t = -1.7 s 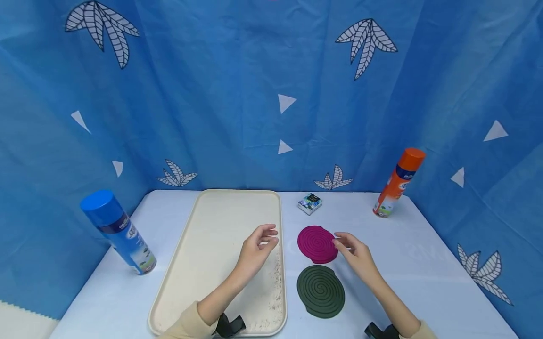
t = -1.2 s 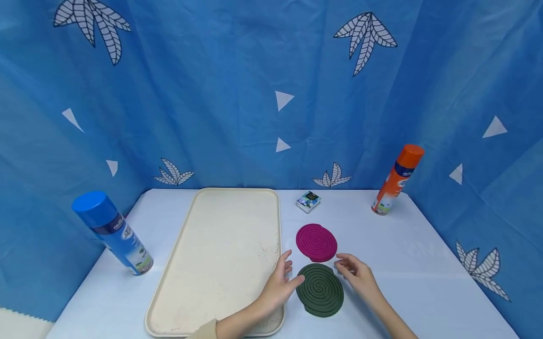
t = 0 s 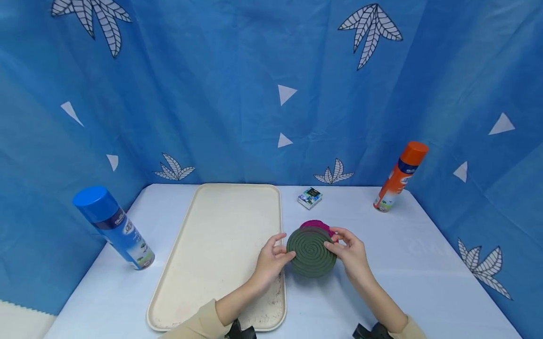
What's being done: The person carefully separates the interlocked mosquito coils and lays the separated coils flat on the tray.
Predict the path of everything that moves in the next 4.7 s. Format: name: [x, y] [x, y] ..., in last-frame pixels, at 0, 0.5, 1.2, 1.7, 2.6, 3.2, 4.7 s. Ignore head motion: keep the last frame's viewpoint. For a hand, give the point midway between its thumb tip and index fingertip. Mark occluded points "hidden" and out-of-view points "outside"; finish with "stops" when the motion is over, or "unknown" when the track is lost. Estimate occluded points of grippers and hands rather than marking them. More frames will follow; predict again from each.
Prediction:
green spiral mosquito coil: [310, 250] [291, 208] [284, 204] [285, 203] [283, 202] [271, 194] [219, 207]
green spiral mosquito coil: [312, 251] [292, 209] [285, 205] [287, 204] [285, 204] [289, 202] [277, 211]
left hand: [289, 243] [267, 199] [260, 198] [262, 199] [257, 197] [244, 191] [194, 202]
right hand: [328, 238] [312, 203] [308, 201] [312, 199] [312, 198] [315, 197] [300, 207]

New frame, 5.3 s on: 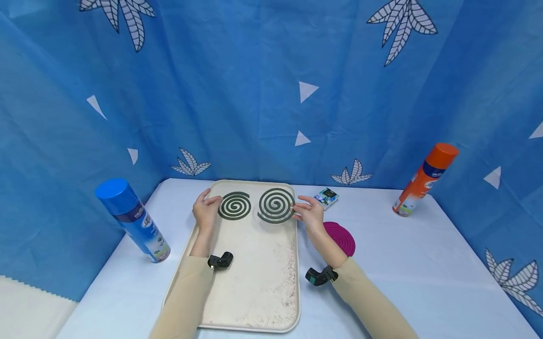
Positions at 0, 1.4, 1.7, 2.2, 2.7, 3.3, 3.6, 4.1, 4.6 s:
magenta spiral mosquito coil: [340, 238] [340, 238] [340, 238] [340, 238] [335, 244] [316, 217] [306, 212] [327, 211] [320, 207]
magenta spiral mosquito coil: [342, 239] [342, 239] [342, 239] [342, 239] [337, 245] [318, 218] [307, 213] [330, 212] [327, 203]
left hand: [212, 193] [227, 193] [261, 201] [313, 231] [313, 233] [290, 207] [277, 201] [304, 220] [301, 215]
right hand: [296, 203] [305, 213] [336, 224] [354, 236] [348, 238] [331, 212] [317, 207] [323, 202] [315, 203]

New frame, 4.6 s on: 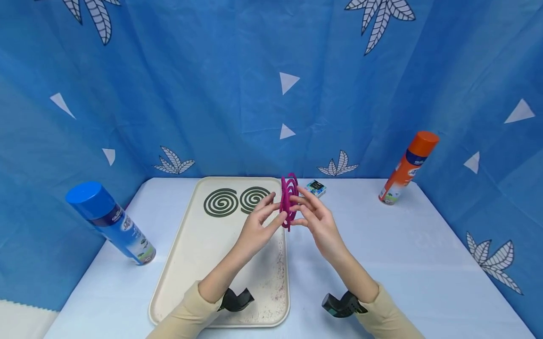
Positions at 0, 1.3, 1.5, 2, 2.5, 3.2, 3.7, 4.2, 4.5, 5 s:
magenta spiral mosquito coil: [285, 203] [282, 203] [273, 204] [269, 205] [270, 199] [273, 202] [278, 208] [267, 198] [271, 204] [265, 210]
magenta spiral mosquito coil: [292, 199] [294, 202] [292, 203] [291, 205] [292, 201] [301, 203] [312, 204] [304, 200] [309, 206] [306, 214]
left hand: [286, 210] [276, 207] [266, 199] [259, 198] [254, 194] [260, 195] [263, 197] [249, 190] [254, 193] [249, 199]
right hand: [299, 197] [300, 205] [302, 204] [305, 201] [310, 200] [317, 193] [328, 188] [321, 191] [324, 192] [323, 203]

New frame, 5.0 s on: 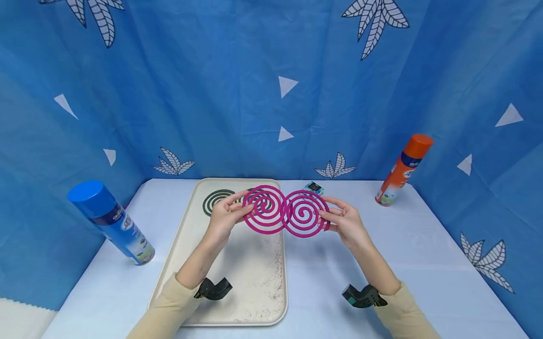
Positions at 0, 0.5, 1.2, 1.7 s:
magenta spiral mosquito coil: [265, 209] [251, 229] [221, 235] [208, 239]
magenta spiral mosquito coil: [305, 214] [296, 227] [291, 233] [283, 235]
left hand: [248, 199] [235, 218] [203, 228] [189, 233]
right hand: [321, 204] [310, 215] [306, 221] [297, 227]

